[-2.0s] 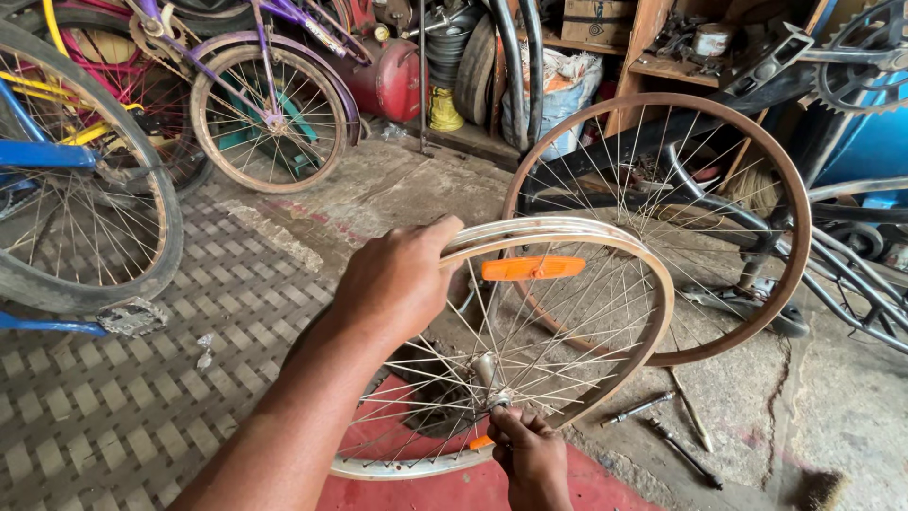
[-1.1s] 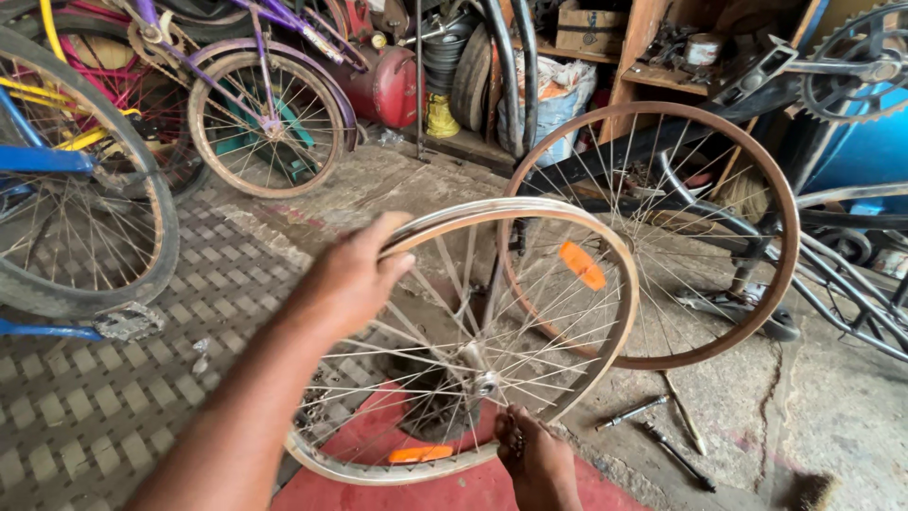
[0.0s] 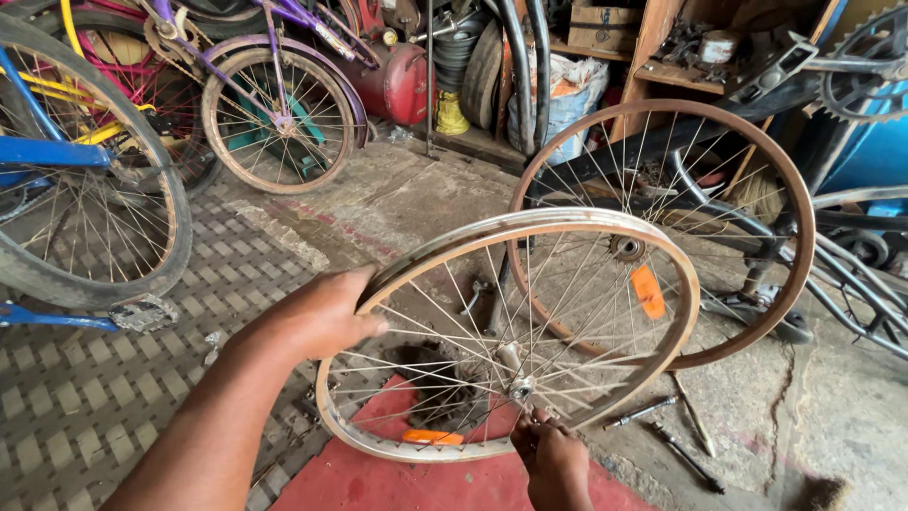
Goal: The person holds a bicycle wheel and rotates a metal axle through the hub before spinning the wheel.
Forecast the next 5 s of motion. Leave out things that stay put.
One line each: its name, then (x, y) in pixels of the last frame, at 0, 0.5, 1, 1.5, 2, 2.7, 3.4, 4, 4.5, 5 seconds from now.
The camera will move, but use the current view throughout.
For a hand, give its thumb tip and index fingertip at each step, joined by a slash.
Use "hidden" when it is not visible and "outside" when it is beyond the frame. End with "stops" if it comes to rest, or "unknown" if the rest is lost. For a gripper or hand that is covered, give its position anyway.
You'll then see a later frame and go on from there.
silver bicycle wheel with orange reflectors: (508, 352) (482, 361) (477, 359) (476, 353) (483, 353) (473, 367) (470, 378) (492, 317) (563, 168) (549, 187)
small dark metal axle and bearing parts: (531, 419) (514, 423) (504, 412) (498, 394) (501, 395) (508, 425) (503, 410) (510, 384) hidden hidden
left hand: (391, 327)/(383, 268) (437, 251)/(417, 233) (438, 251)/(417, 237) (439, 248)/(420, 222) (450, 247)/(430, 229) (437, 255)/(417, 240) (437, 264)/(417, 244) (369, 220)/(341, 195) (479, 206)/(436, 125) (524, 232)/(501, 172)
right hand: (536, 423)/(535, 411) (519, 419)/(520, 409) (504, 412)/(508, 407) (503, 396)/(506, 396) (503, 395)/(507, 401) (514, 415)/(511, 418) (501, 409)/(506, 414) (528, 384)/(507, 378) (600, 194)/(586, 225) (589, 226)/(570, 245)

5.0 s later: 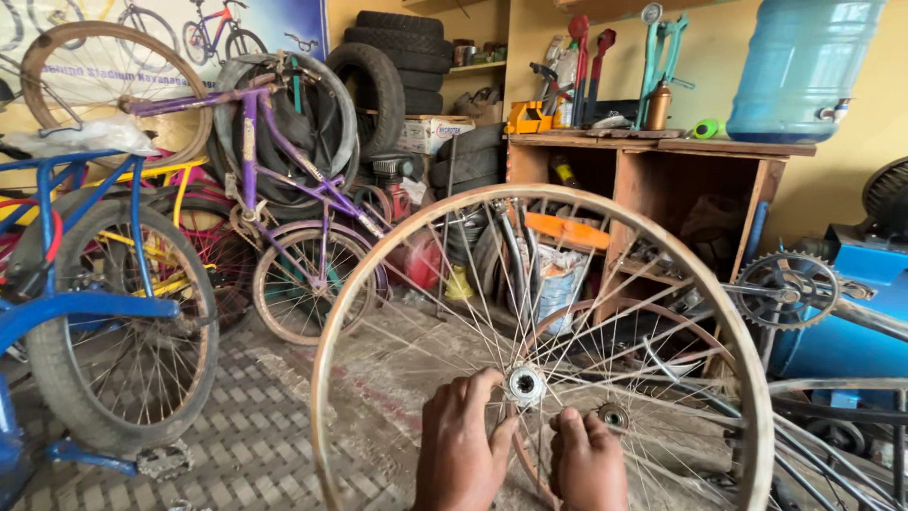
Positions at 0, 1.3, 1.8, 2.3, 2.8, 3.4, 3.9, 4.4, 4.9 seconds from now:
silver bicycle wheel with orange reflectors: (531, 386) (542, 371) (552, 358) (547, 364) (544, 368) (546, 372) (545, 376) (544, 377) (531, 374)
left hand: (513, 420)/(495, 374) (519, 425)/(515, 389) (511, 423)/(547, 390) (507, 422)/(544, 394) (502, 426)/(535, 394) (502, 423)/(537, 394) (503, 428)/(537, 397) (502, 428)/(536, 400) (506, 420)/(474, 338)
right hand: (568, 410)/(554, 426) (580, 407)/(562, 422) (590, 407)/(570, 416) (589, 407)/(568, 418) (585, 408)/(566, 422) (584, 409)/(565, 421) (585, 413)/(566, 426) (582, 413)/(563, 424) (569, 404)/(554, 404)

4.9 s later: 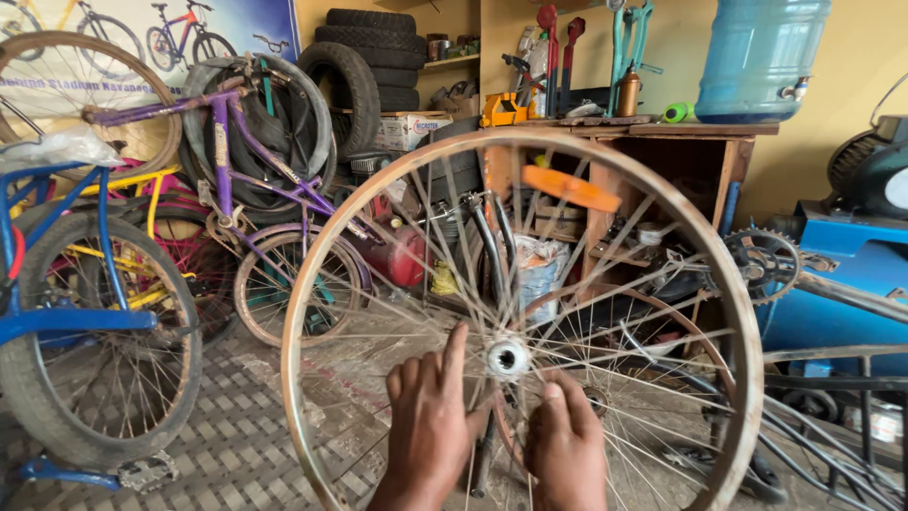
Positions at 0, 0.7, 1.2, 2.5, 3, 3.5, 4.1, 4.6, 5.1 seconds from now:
silver bicycle wheel with orange reflectors: (511, 355) (493, 334) (513, 360) (517, 353) (518, 355) (515, 358) (406, 370) (449, 355) (491, 343)
left hand: (489, 403)/(451, 323) (489, 383)/(452, 317) (500, 426)/(505, 335) (507, 410)/(502, 353) (505, 414)/(510, 356) (503, 415)/(500, 359) (431, 376)/(433, 376) (481, 374)/(499, 382) (397, 371)/(418, 357)
right hand: (550, 381)/(535, 383) (610, 358)/(580, 356) (582, 383)/(569, 365) (559, 386)/(546, 358) (563, 388)/(548, 361) (562, 395)/(549, 368) (801, 384)/(786, 372) (534, 335)/(527, 364) (541, 375)/(522, 401)

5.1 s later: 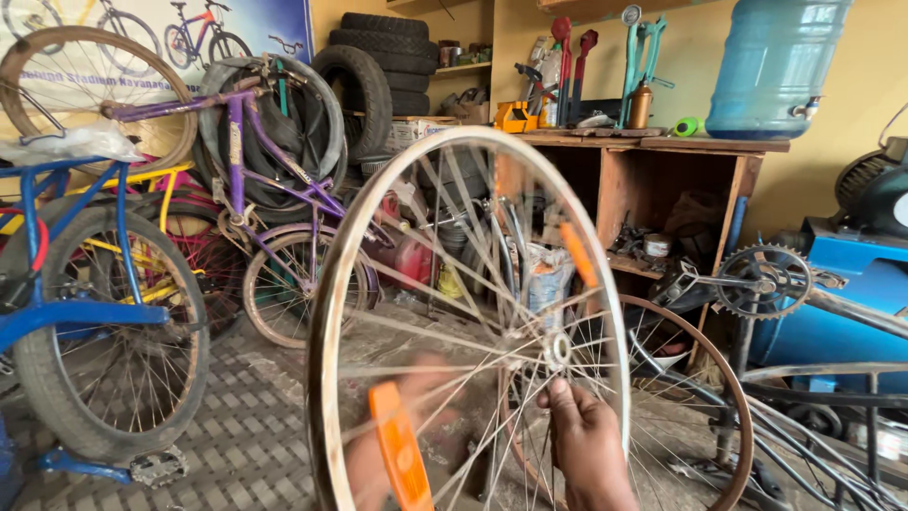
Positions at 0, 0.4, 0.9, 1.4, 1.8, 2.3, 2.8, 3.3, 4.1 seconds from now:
silver bicycle wheel with orange reflectors: (511, 348) (544, 349) (504, 353) (491, 361) (516, 377) (498, 386) (516, 383) (521, 390) (525, 385)
small dark metal axle and bearing parts: hidden hidden hidden hidden (600, 448) (628, 472) (562, 430) (568, 431) (574, 431)
left hand: (425, 370)/(443, 358) (491, 329)/(482, 344) (470, 360)/(501, 403) (508, 402)/(502, 404) (532, 417)/(511, 416) (530, 435)/(498, 427) (527, 425)/(512, 421) (532, 428)/(505, 421) (543, 428)/(516, 418)
right hand: (558, 380)/(538, 403) (562, 389)/(543, 402) (548, 404)/(535, 406) (659, 481)/(651, 476) (601, 416)/(582, 424) (620, 447)/(607, 441) (572, 436)/(573, 436) (587, 440)/(576, 436) (577, 429)/(582, 442)

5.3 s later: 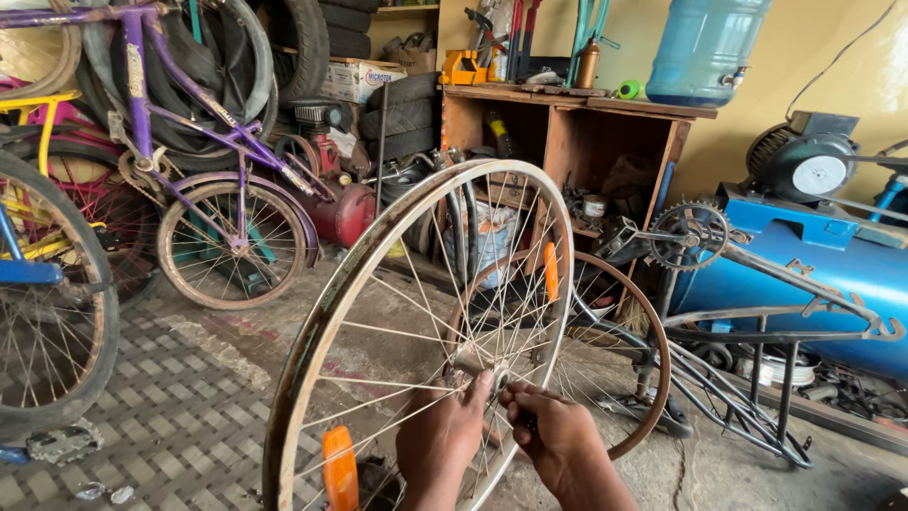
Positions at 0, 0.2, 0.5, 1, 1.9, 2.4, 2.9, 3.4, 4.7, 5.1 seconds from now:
silver bicycle wheel with orange reflectors: (457, 361) (461, 359) (466, 358) (468, 357) (465, 362) (470, 361) (455, 344) (458, 334) (418, 353) (442, 366)
small dark metal axle and bearing parts: (505, 387) (509, 387) (511, 388) (537, 414) (514, 389) (518, 389) (496, 368) (496, 359) (538, 365) hidden
left hand: (484, 376)/(451, 419) (490, 376)/(450, 411) (496, 376)/(458, 410) (492, 375)/(456, 419) (495, 379)/(465, 431) (497, 380)/(452, 402) (461, 366)/(438, 399) (465, 363)/(462, 366) (433, 360)/(391, 396) (462, 386)/(404, 409)
right hand: (526, 397)/(511, 390) (521, 387)/(518, 387) (520, 383)/(519, 386) (528, 392)/(526, 395) (520, 388)/(524, 386) (523, 389)/(526, 389) (510, 373)/(505, 372) (500, 364)/(498, 364) (551, 354)/(517, 364) (479, 371)/(491, 388)

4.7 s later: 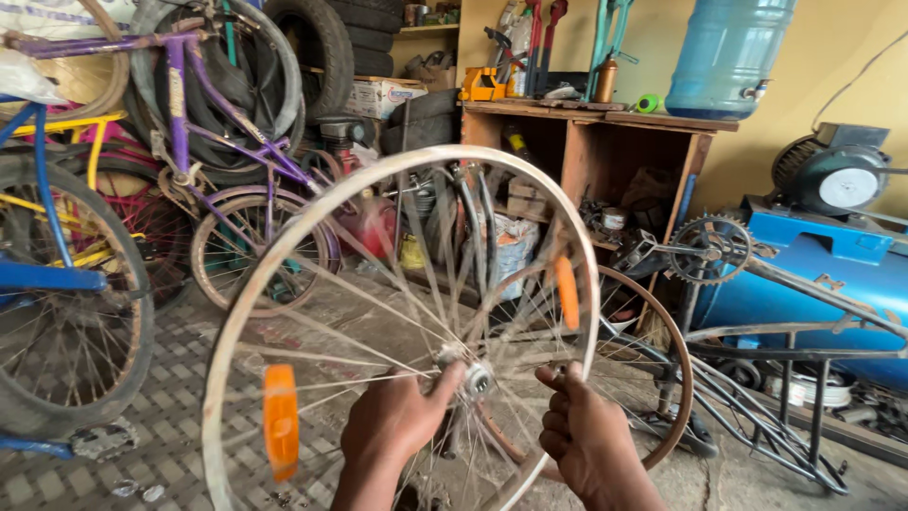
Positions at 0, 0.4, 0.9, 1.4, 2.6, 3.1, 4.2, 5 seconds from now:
silver bicycle wheel with orange reflectors: (440, 362) (463, 375) (542, 353) (563, 361) (432, 368) (449, 380) (463, 375) (459, 378)
small dark metal axle and bearing parts: (559, 376) hidden hidden hidden hidden (511, 444) (528, 451) (516, 421)
left hand: (454, 369)/(413, 404) (483, 396)/(426, 416) (537, 446)/(505, 446) (508, 405)/(505, 405) (440, 380)/(427, 387) (456, 387)/(446, 392) (475, 391)/(463, 393) (476, 389)/(466, 385)
right hand: (572, 366)/(538, 375) (499, 381)/(512, 398) (574, 341)/(569, 367) (616, 373)/(600, 379) (560, 435)/(549, 436) (518, 423)/(502, 419) (524, 422)/(522, 416) (531, 412)/(520, 406)

